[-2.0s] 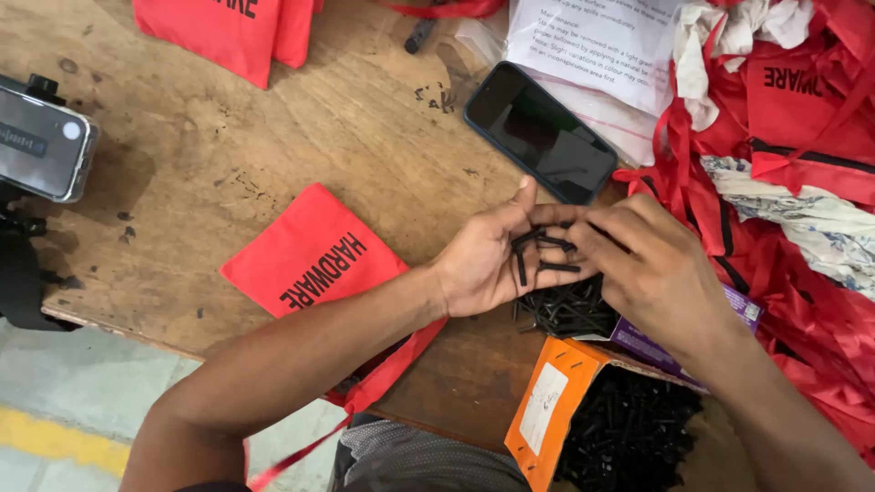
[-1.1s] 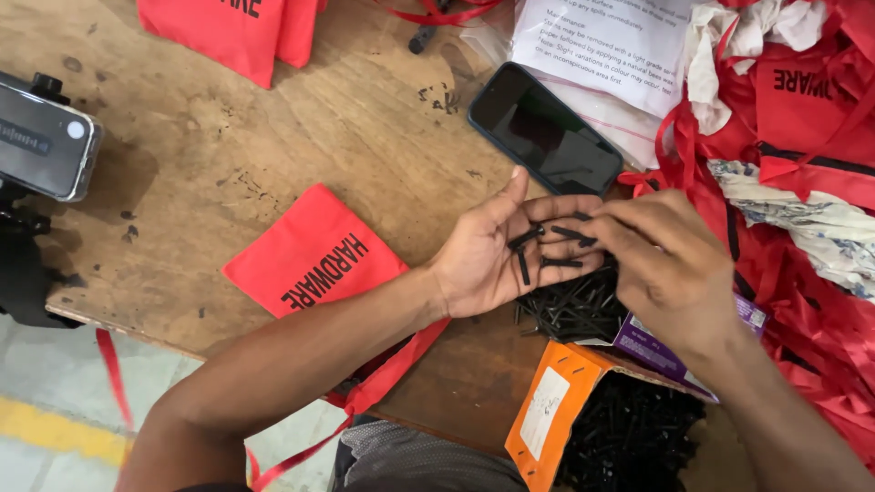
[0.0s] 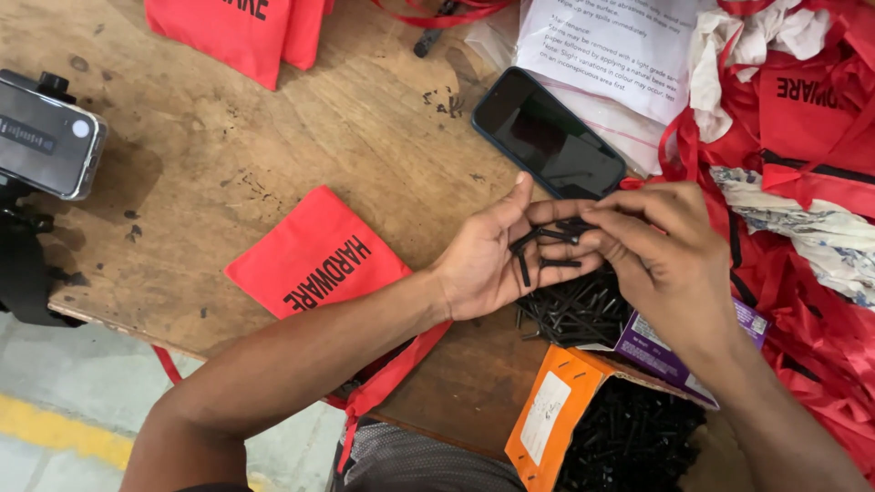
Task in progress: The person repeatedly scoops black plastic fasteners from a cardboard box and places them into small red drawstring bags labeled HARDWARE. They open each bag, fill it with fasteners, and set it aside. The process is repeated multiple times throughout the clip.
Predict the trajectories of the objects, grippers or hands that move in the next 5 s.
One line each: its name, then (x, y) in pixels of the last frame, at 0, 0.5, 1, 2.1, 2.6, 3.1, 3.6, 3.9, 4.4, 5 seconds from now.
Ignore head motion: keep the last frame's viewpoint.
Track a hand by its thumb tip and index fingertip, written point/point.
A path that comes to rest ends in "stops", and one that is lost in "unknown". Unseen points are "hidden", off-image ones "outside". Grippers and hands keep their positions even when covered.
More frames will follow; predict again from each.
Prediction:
red HARDWARE zip bag: (330, 283) (330, 283) (330, 283) (330, 283) (330, 283) (330, 283) (366, 296) (370, 286) (409, 267) (369, 258)
handful of black screws: (550, 246) (549, 243) (554, 239) (484, 187) (461, 163) (493, 230) (494, 321) (480, 340) (450, 308) hidden
left hand: (517, 172)/(594, 208) (515, 170)/(595, 206) (511, 167)/(593, 206) (455, 122)/(479, 164) (393, 123)/(473, 133) (367, 116)/(385, 103) (399, 354)/(382, 337) (408, 336)/(397, 329) (408, 308)/(397, 309) (409, 307)/(398, 306)
right hand: (594, 236)/(590, 211) (641, 255)/(591, 229) (611, 272)/(534, 245) (591, 165)/(568, 146) (469, 127)/(439, 122) (521, 172)/(462, 202) (512, 266)/(457, 296) (506, 279)/(462, 300) (534, 223)/(422, 240) (482, 193)/(366, 212)

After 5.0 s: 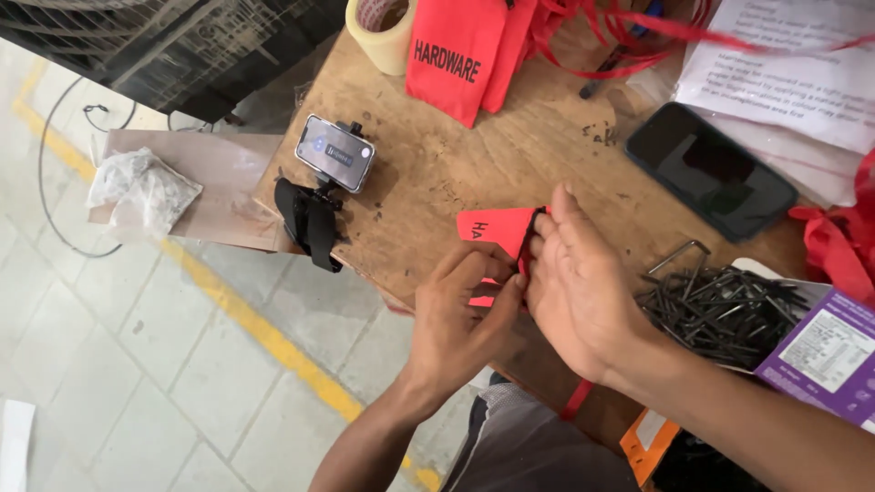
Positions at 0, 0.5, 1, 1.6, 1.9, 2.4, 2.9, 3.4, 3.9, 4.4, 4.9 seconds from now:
red HARDWARE zip bag: (495, 246) (422, 156) (434, 51) (454, 38) (453, 44) (452, 87) stops
left hand: (517, 281)/(509, 280) (384, 161)/(387, 167) (414, 29)/(421, 34) (493, 103)/(449, 48) (513, 130)/(447, 65) (607, 252)/(604, 195) (691, 386)/(717, 358) (680, 352)/(696, 337) (674, 346)/(687, 325) (674, 351)/(694, 328) (674, 356)/(703, 325)
right hand: (573, 189)/(495, 209) (584, 253)/(552, 233) (696, 293)/(667, 273) (720, 331)/(690, 306) (745, 355)/(712, 329) outside outside outside outside unknown

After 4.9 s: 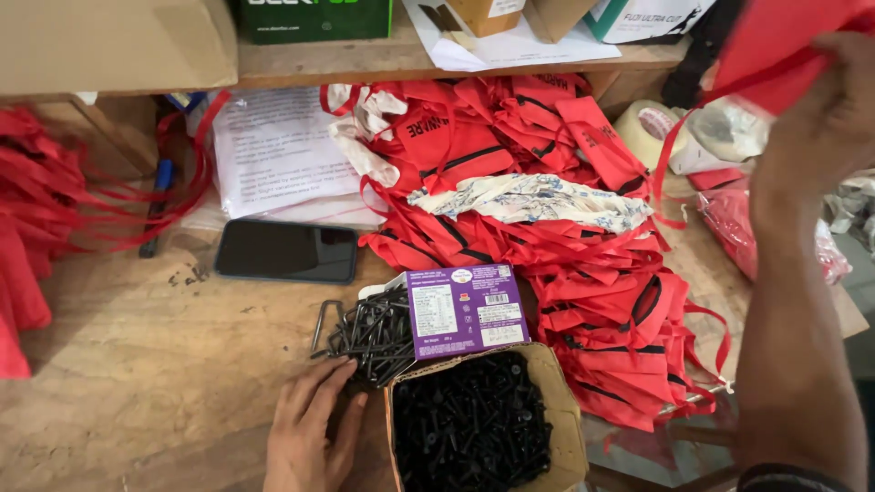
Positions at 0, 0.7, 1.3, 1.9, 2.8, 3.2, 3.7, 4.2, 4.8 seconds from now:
red HARDWARE zip bag: (793, 48) (185, 433) (192, 418) (179, 453) (192, 440) (194, 433) (178, 432) (190, 435) (207, 431)
left hand: (358, 399)/(350, 364) (171, 479)/(118, 474) (235, 438)/(229, 427) (216, 443)/(203, 429) (226, 456)/(212, 432) (234, 446)/(215, 424) (137, 491)/(96, 473) (260, 431)/(257, 408) (266, 408)/(260, 394)
right hand: (826, 90)/(796, 68) (275, 443)/(245, 454) (453, 391)/(413, 393) (319, 338)/(321, 322) (289, 393)/(260, 383) (224, 436)/(212, 420) (283, 382)/(265, 383) (497, 410)/(459, 401) (460, 469)/(414, 434)

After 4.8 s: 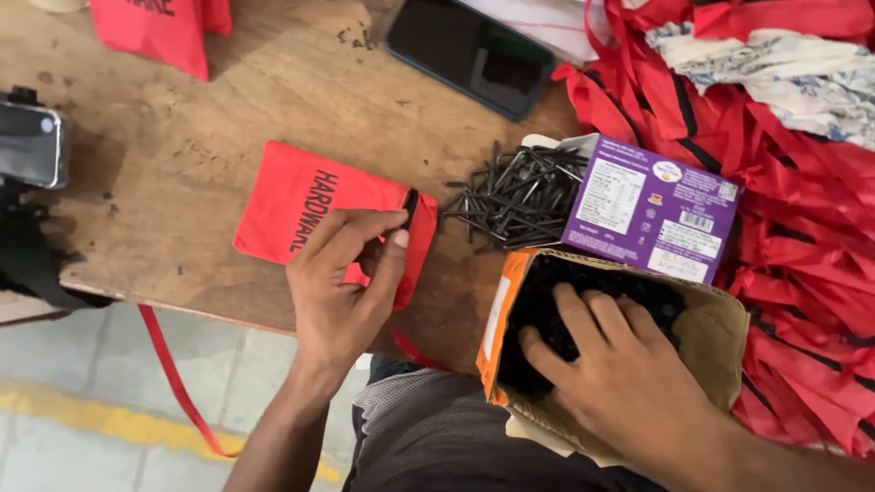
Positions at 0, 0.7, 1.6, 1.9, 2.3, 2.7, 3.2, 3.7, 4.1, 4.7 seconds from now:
handful of black screws: hidden (642, 332) (453, 207) (445, 213) (444, 209) (452, 207) (460, 182) (472, 198) (478, 199) (469, 195)
black smartphone: (470, 56) (470, 56) (475, 52) (469, 50) outside outside outside stops
left hand: (398, 230)/(396, 213) (454, 230)/(481, 204) (442, 166)/(461, 175) (438, 168)/(460, 178) (437, 167)/(459, 180) (439, 161)/(474, 163) (428, 147)/(471, 112) (443, 155)/(495, 122) (447, 156)/(477, 144) (428, 149)/(496, 115)
right hand: (555, 387)/(525, 329) (676, 345)/(656, 315) (485, 120)/(499, 36) (483, 113)/(497, 10) (488, 23)/outside outside (515, 190)/(496, 137) (515, 207)/(500, 170) (523, 209)/(517, 175) (609, 296)/(600, 249)

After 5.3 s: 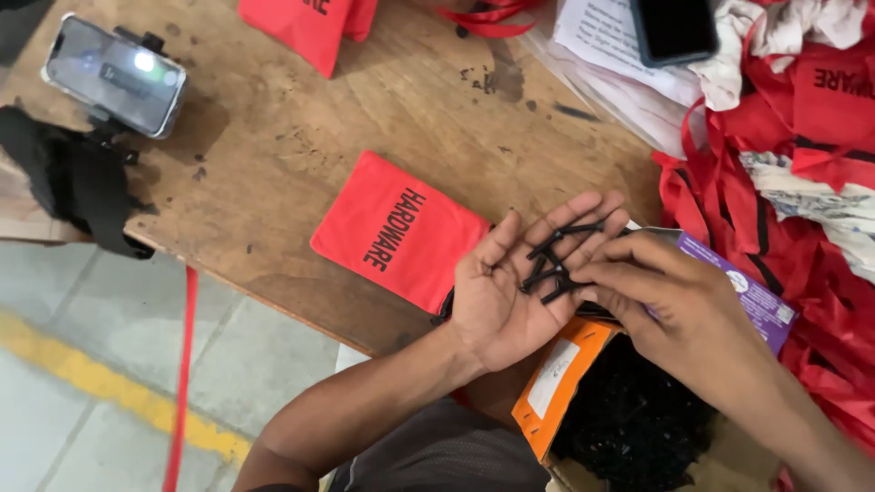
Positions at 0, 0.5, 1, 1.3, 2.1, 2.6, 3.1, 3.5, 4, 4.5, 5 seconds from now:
handful of black screws: (551, 264) (548, 262) (542, 262) (534, 256) (514, 271) (518, 272) (512, 272) (530, 279) (520, 281) stops
left hand: (514, 205)/(597, 195) (511, 203)/(590, 201) (501, 204)/(586, 192) (488, 202)/(571, 186) (487, 201)/(571, 183) (496, 210)/(572, 185) (496, 207)/(575, 188) (515, 209)/(583, 187) (503, 215)/(574, 191) (500, 217)/(571, 194) (500, 212)/(568, 187)
right hand: (591, 300)/(578, 273) (579, 312)/(550, 273) (588, 313)/(547, 274) (556, 318)/(548, 275) (542, 332)/(532, 296) (567, 289)/(554, 257) (620, 231)/(620, 204) (700, 409)/(696, 358) (595, 309)/(554, 274) (562, 306)/(522, 272) (556, 342)/(512, 311)

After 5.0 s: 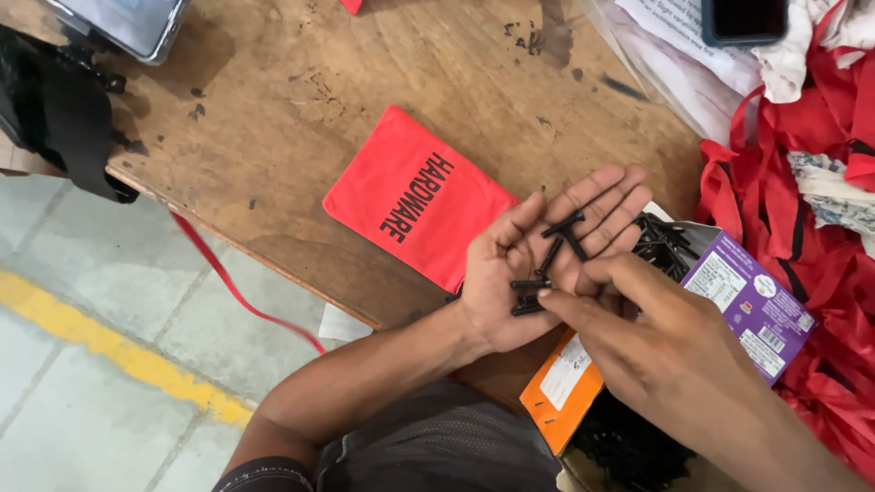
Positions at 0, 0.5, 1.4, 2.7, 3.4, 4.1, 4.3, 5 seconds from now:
red HARDWARE zip bag: (424, 201) (424, 201) (424, 201) (442, 205) stops
handful of black screws: (545, 267) (542, 259) (742, 319) (753, 333) (731, 328) (712, 325) (708, 325) (690, 329)
left hand: (541, 191)/(620, 170) (540, 194)/(615, 165) outside (521, 241)/(520, 223) (511, 233)/(513, 221) (508, 224)/(503, 218) (507, 225)/(501, 217) (505, 226)/(496, 220)
right hand: (585, 338)/(544, 302) (627, 310)/(633, 245) (788, 284)/(745, 227) outside/(744, 244) outside/(717, 242) (863, 303)/(695, 241) (855, 301)/(689, 242) (838, 304)/(663, 249)

